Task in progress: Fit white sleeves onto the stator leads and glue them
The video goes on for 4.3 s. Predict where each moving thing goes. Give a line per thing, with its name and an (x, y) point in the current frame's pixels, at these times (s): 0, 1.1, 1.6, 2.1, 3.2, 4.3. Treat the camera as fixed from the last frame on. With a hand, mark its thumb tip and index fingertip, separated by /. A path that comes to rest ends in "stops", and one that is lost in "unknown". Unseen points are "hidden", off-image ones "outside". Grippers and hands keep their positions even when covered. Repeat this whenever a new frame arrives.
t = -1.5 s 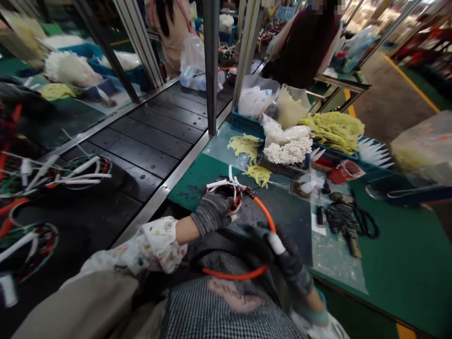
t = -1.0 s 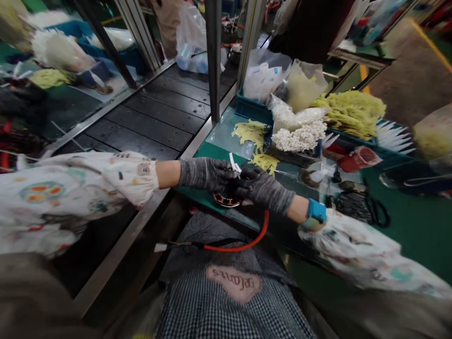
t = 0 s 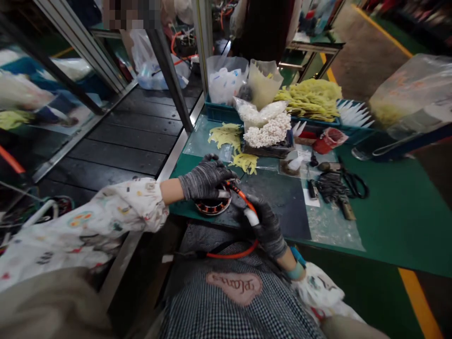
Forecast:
stator with orange cable and white-sleeved leads: (213, 196) (229, 195) (214, 193) stops
left hand: (228, 193)/(232, 178) (239, 209)/(242, 187) (216, 194)/(225, 189) (222, 163)/(224, 163) unknown
right hand: (249, 208)/(246, 197) (242, 200)/(239, 197) (248, 178)/(241, 175) (240, 181)/(231, 176) (232, 187)/(224, 183) (241, 178)/(233, 177)

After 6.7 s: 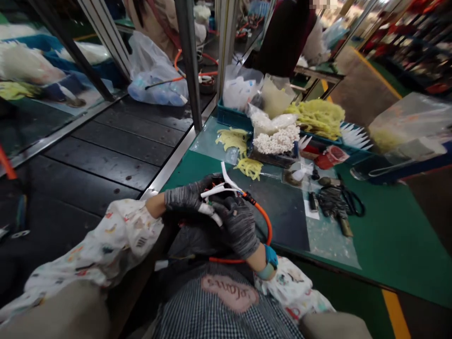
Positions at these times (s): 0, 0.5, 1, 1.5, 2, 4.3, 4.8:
stator with orange cable and white-sleeved leads: (220, 193) (221, 206) (226, 214) (225, 212) (228, 215) (229, 189) (226, 191)
left hand: (217, 213)/(230, 181) (211, 229)/(216, 187) (220, 223)/(228, 189) (219, 227)/(229, 194) (225, 237)/(227, 198) (227, 201)/(227, 200) (229, 207)/(230, 201)
right hand: (213, 211)/(208, 201) (214, 224)/(205, 219) (231, 218)/(227, 211) (230, 217)/(233, 192) (232, 221)/(230, 205) unknown

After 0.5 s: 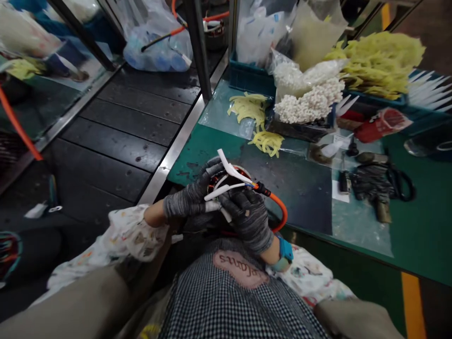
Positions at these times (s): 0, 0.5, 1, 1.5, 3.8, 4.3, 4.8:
stator with orange cable and white-sleeved leads: (232, 186) (238, 193) (237, 192) (239, 195) (242, 166) (238, 169) (238, 168)
left hand: (222, 209)/(226, 165) (231, 202)/(239, 167) (230, 206)/(241, 172) (237, 217)/(238, 178) (239, 179)/(239, 178) (241, 186)/(242, 179) (239, 183)/(241, 176)
right hand: (225, 202)/(216, 198) (243, 198)/(239, 190) (242, 197)/(246, 170) (244, 200)/(242, 185) unknown

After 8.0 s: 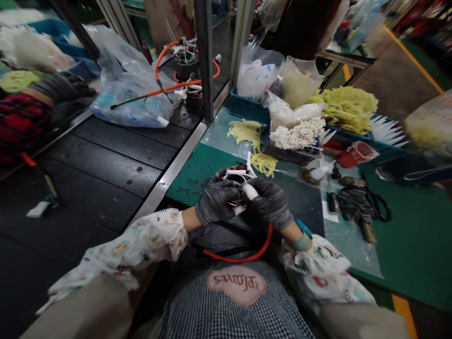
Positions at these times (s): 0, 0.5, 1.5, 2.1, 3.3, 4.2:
thin white cable tie: hidden hidden (249, 192) hidden hidden (244, 218)
left hand: (245, 203)/(246, 199) (244, 204)/(242, 199) (242, 204)/(242, 199) (218, 194)/(226, 201) (235, 207)/(231, 198) (236, 207)/(233, 196)
right hand: (242, 184)/(237, 185) (248, 189)/(244, 186) (254, 165)/(249, 163) (235, 182)/(229, 176) (283, 191)/(286, 191) unknown

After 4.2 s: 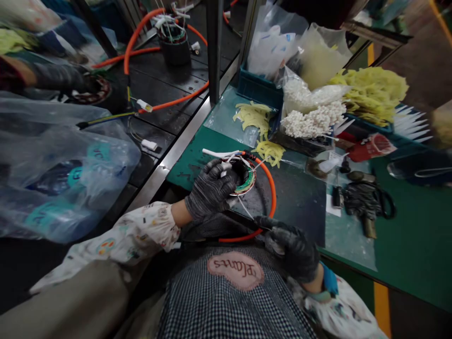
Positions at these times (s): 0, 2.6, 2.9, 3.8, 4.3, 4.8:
stator with orange cable and white-sleeved leads: (239, 176) (234, 174) (236, 170) (237, 194) (254, 189) (267, 184)
small white glue bottle: (328, 164) (323, 163) (340, 160) (244, 213) (259, 210) (270, 199)
thin white cable tie: (245, 207) (234, 194) (229, 186) (240, 230) (249, 222) (264, 217)
left hand: (238, 195)/(236, 185) (219, 172)/(224, 156) (238, 161)/(238, 152) (226, 199)/(235, 177) (250, 188)/(260, 173) (281, 174)/(276, 163)

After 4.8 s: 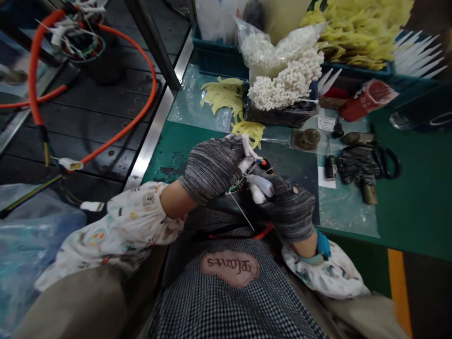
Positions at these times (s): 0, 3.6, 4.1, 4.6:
small white glue bottle: (260, 184) (307, 131) stops
small dark object: hidden (451, 127) outside outside
right hand: (252, 183)/(256, 178) outside outside outside

